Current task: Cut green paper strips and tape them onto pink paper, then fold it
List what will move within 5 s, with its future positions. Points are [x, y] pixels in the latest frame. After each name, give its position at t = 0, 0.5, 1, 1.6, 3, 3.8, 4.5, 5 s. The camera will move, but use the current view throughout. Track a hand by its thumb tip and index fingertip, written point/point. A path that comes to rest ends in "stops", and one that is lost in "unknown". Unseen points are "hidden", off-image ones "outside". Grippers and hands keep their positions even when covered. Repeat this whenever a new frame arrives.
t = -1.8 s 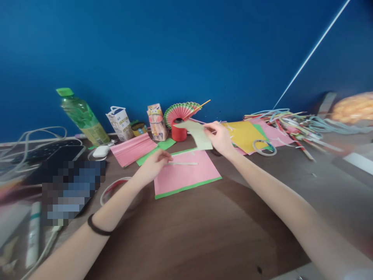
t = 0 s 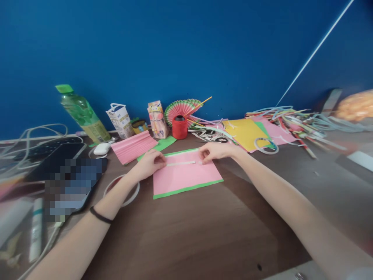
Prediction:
pink paper with green borders: [186, 173] [186, 173] [186, 173] [187, 169] [185, 151] stops
pale green paper strip: [176, 163] [176, 163] [183, 162] [186, 162] [145, 165] [175, 164] [177, 170] [168, 182]
left hand: [165, 164]/[164, 163] [167, 164]/[166, 165] [177, 171]/[184, 163] [180, 176]/[185, 163] [174, 167]/[177, 157] [171, 163]/[179, 162] [172, 172]/[173, 174] [176, 176]/[178, 176]
right hand: [203, 164]/[205, 161] [203, 162]/[200, 162] [203, 163]/[201, 162] [200, 156]/[194, 147] [206, 132]/[202, 133] [192, 148]/[190, 150] [192, 148]/[190, 149] [201, 166]/[197, 166]

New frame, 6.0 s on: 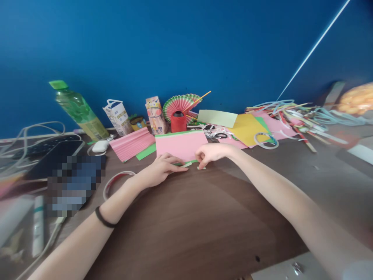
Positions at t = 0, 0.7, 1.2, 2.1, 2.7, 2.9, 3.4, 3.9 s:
pale green paper strip: [186, 165] [192, 169] [192, 169] [174, 172] stops
white tape roll with red core: [121, 187] [121, 187] [121, 187] [121, 187] [121, 188] [123, 187] [124, 179] [158, 155]
left hand: [172, 167]/[189, 169] [172, 168]/[191, 169] [170, 168]/[191, 169] [169, 161]/[184, 162] [140, 171]/[131, 181] [136, 175]/[130, 181] [136, 175]/[133, 178] [161, 146]/[159, 153]
right hand: [199, 169]/[204, 164] [199, 170]/[204, 164] [199, 169]/[204, 163] [197, 167]/[204, 164] [191, 157]/[200, 160] [191, 154]/[199, 158] [191, 154]/[199, 158] [187, 143]/[184, 141]

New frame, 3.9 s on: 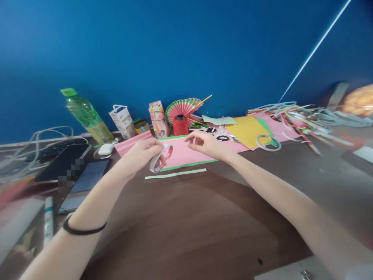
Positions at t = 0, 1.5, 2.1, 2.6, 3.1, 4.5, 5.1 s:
white tape roll with red core: [161, 158] [173, 147] [176, 150] [174, 153] [174, 153] [163, 146] [159, 154]
left hand: [164, 149]/[162, 156] [177, 159]/[180, 157] [174, 154]/[176, 158] [170, 152]/[174, 157] [171, 153]/[173, 157] [157, 141]/[157, 147] [164, 161]/[164, 163]
right hand: [189, 146]/[186, 143] [187, 144]/[177, 139] [184, 145]/[186, 144] [183, 146]/[189, 147] [181, 152]/[186, 140] [183, 146]/[191, 144] [188, 141]/[192, 137]

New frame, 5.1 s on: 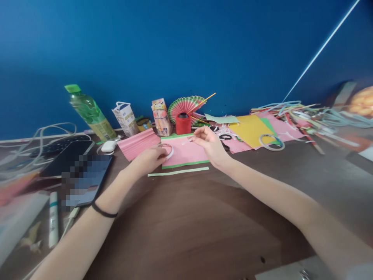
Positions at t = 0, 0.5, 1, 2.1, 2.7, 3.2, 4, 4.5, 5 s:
left hand: [167, 158]/[167, 161] [173, 147]/[173, 151] [179, 154]/[176, 159] [188, 163]/[184, 163] [189, 160]/[182, 164] [187, 156]/[179, 162] [189, 157]/[179, 162] stops
right hand: [192, 139]/[196, 135] [188, 146]/[186, 143] [195, 152]/[188, 151] [212, 168]/[210, 168] [196, 158]/[195, 154] [194, 155]/[194, 150] [194, 156]/[193, 151] stops

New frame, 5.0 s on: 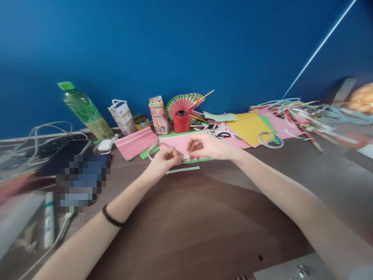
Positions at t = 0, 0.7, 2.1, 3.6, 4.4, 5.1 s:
left hand: [186, 158]/[176, 163] [184, 157]/[174, 162] [185, 161]/[175, 165] [183, 159]/[179, 164] [184, 160]/[180, 165] [187, 170]/[189, 168]
right hand: [190, 157]/[189, 151] [190, 158]/[190, 152] [191, 159]/[189, 154] [191, 160]/[192, 162] [188, 159]/[190, 163] [194, 162]/[198, 164]

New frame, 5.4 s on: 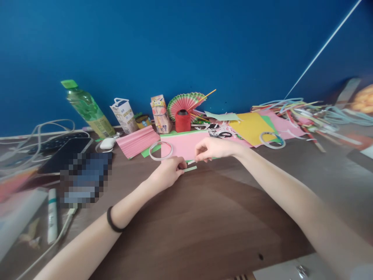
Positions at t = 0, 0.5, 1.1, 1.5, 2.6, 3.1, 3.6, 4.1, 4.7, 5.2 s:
pale green paper strip: [185, 170] [157, 185] [185, 162] [185, 163] [158, 187] [158, 188] [170, 186] [156, 187] [189, 162] [186, 162]
left hand: [182, 171]/[186, 171] [186, 162]/[186, 167] [189, 160]/[191, 164] [190, 161]/[193, 164] [191, 162]/[194, 166] [191, 162]/[195, 166] [191, 157]/[196, 166] [191, 163]/[193, 168] [190, 162]/[189, 167] [184, 158]/[184, 165]
right hand: [196, 162]/[200, 163] [196, 161]/[198, 163] [195, 157]/[197, 157] [195, 156]/[197, 156] [193, 158]/[197, 157] [193, 159]/[196, 158] [192, 160]/[196, 158] [192, 154]/[194, 156] [192, 159]/[194, 163] [193, 159]/[195, 162]

